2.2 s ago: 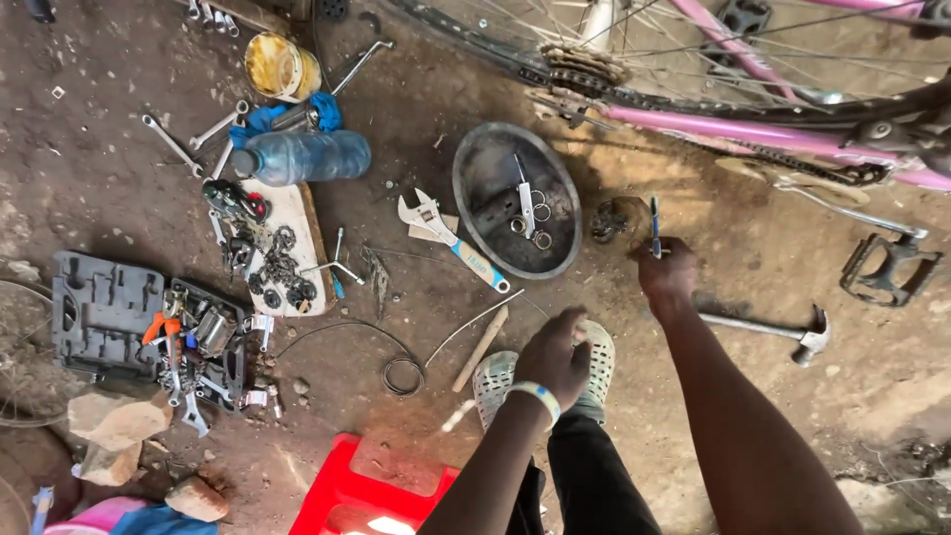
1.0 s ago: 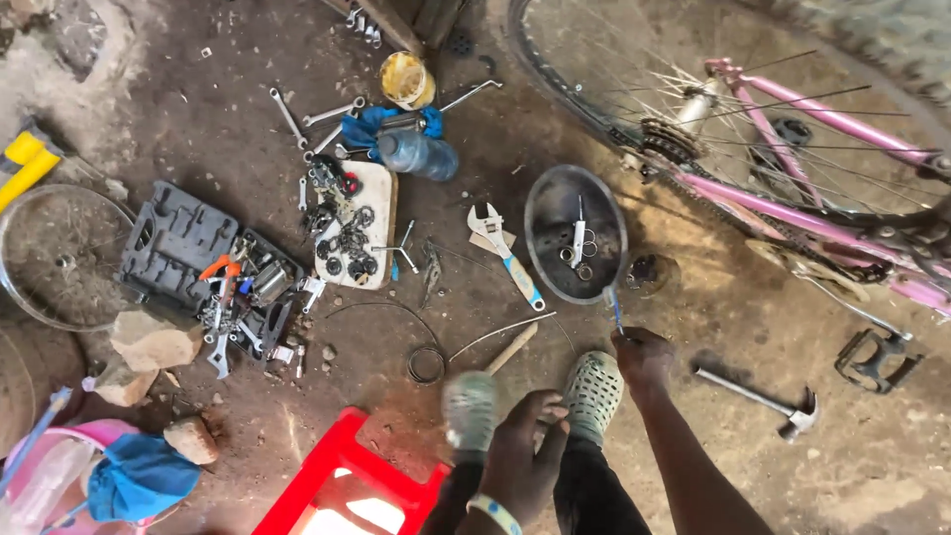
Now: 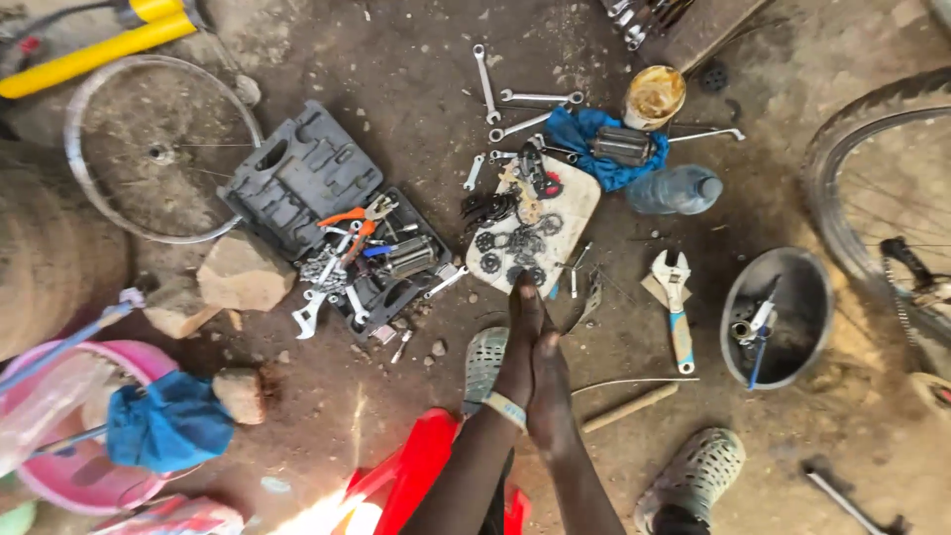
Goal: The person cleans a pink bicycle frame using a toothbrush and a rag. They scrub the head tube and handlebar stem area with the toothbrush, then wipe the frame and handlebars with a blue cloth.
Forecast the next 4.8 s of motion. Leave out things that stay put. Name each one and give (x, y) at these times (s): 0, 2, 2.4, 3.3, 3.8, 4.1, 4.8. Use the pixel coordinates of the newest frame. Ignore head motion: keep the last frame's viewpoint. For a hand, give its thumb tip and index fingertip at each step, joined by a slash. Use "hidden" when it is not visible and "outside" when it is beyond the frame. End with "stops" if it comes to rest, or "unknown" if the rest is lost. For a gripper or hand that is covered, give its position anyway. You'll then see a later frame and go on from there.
blue cloth rag: (602, 146) (596, 367) (731, 514) outside outside outside outside
left hand: (524, 289)/(528, 270) (553, 424)/(543, 404) (751, 529)/(756, 496) outside outside outside outside
right hand: (560, 340)/(547, 298) (776, 454)/(774, 466) outside outside outside outside outside

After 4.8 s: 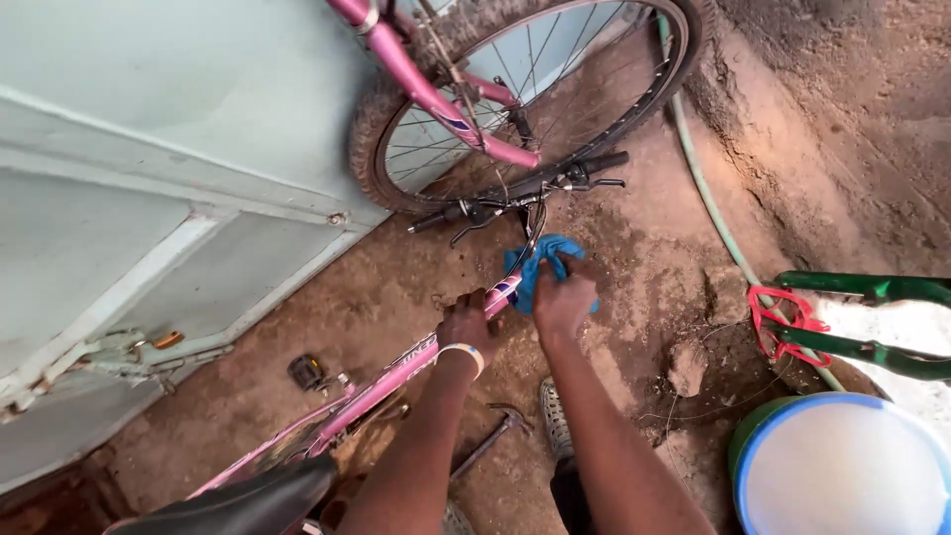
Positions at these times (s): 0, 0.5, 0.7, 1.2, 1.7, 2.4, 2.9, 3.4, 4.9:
blue cloth rag: (547, 267) (553, 303) (615, 304) (578, 278) (547, 335) (606, 303) (545, 310) (529, 306) (555, 300)
left hand: (499, 325)/(483, 296) (507, 341)/(491, 294) (506, 340)/(491, 296) (501, 336)/(488, 295) (498, 329)/(485, 301) (493, 329)/(470, 305) (494, 330)/(473, 306) stops
right hand: (537, 266)/(547, 258) (564, 289)/(558, 274) (634, 278)/(635, 263) (560, 288)/(553, 271) (545, 303)/(552, 294) (581, 323)/(573, 305) (554, 287)/(554, 281) (545, 257)/(555, 281) (556, 282)/(567, 287)

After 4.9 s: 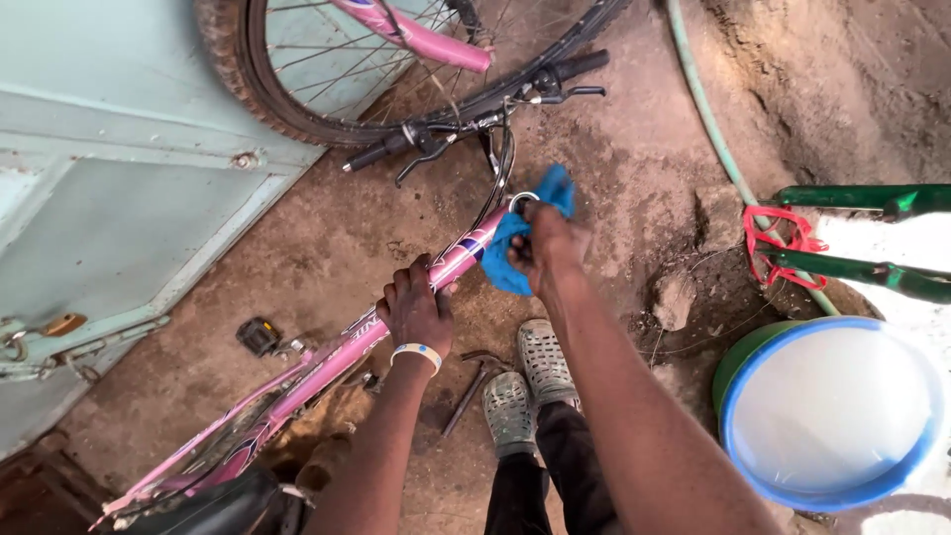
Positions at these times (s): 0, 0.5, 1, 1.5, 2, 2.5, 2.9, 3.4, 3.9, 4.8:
blue cloth rag: (523, 238) (512, 280) (502, 242) (535, 417) outside (316, 492) outside (161, 36) outside outside
pink bicycle fork with front wheel: (431, 33) (431, 33) (431, 33) (431, 33) (431, 33) (431, 33) outside outside outside outside
left hand: (451, 286)/(425, 259) (438, 297)/(408, 259) (485, 403)/(461, 370) (461, 505)/(458, 467) outside (299, 381)/(321, 382) unknown
right hand: (524, 216)/(538, 221) (528, 261)/(532, 258) (523, 244)/(513, 220) (494, 462)/(501, 448) outside outside/(203, 488) outside outside outside outside

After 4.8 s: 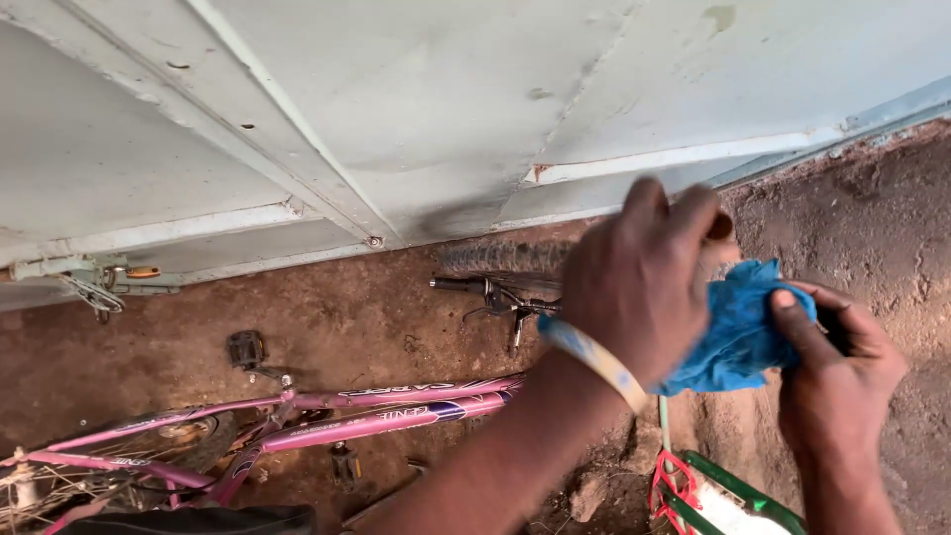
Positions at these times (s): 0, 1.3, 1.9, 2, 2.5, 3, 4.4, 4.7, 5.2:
blue cloth rag: (728, 334) (619, 388) (637, 419) (670, 427) (512, 320) (811, 334) outside outside outside
pink bicycle fork with front wheel: (624, 270) (605, 330) (601, 338) (600, 338) (614, 284) (596, 250) (580, 241) stops
left hand: (704, 242)/(705, 219) (698, 470)/(700, 494) (636, 443)/(657, 497) (663, 457)/(656, 469) (751, 266)/(722, 264) (697, 170)/(665, 159) outside outside outside
right hand: (777, 302)/(793, 288) (604, 428)/(606, 427) (649, 448)/(650, 443) (699, 425)/(709, 423) (519, 436)/(537, 421) (918, 384)/(927, 328) outside outside outside

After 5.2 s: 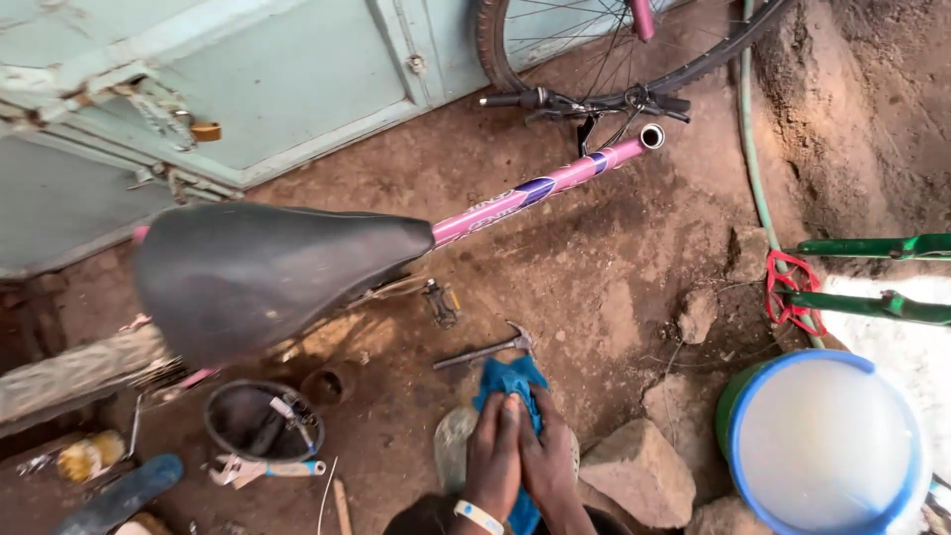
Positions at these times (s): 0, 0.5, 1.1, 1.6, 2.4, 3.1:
blue cloth rag: (510, 401) (545, 366) (554, 306) (540, 309) (524, 320) (524, 319)
left hand: (509, 402)/(521, 418) (537, 322)/(544, 333) (532, 273)/(536, 280) (527, 273)/(536, 265) (505, 265)/(518, 266) (519, 258)/(526, 256)
right hand: (516, 403)/(517, 392) (544, 329)/(530, 310) (542, 285)/(544, 278) (531, 293)/(528, 274) (524, 277)/(519, 263) (532, 267)/(542, 263)

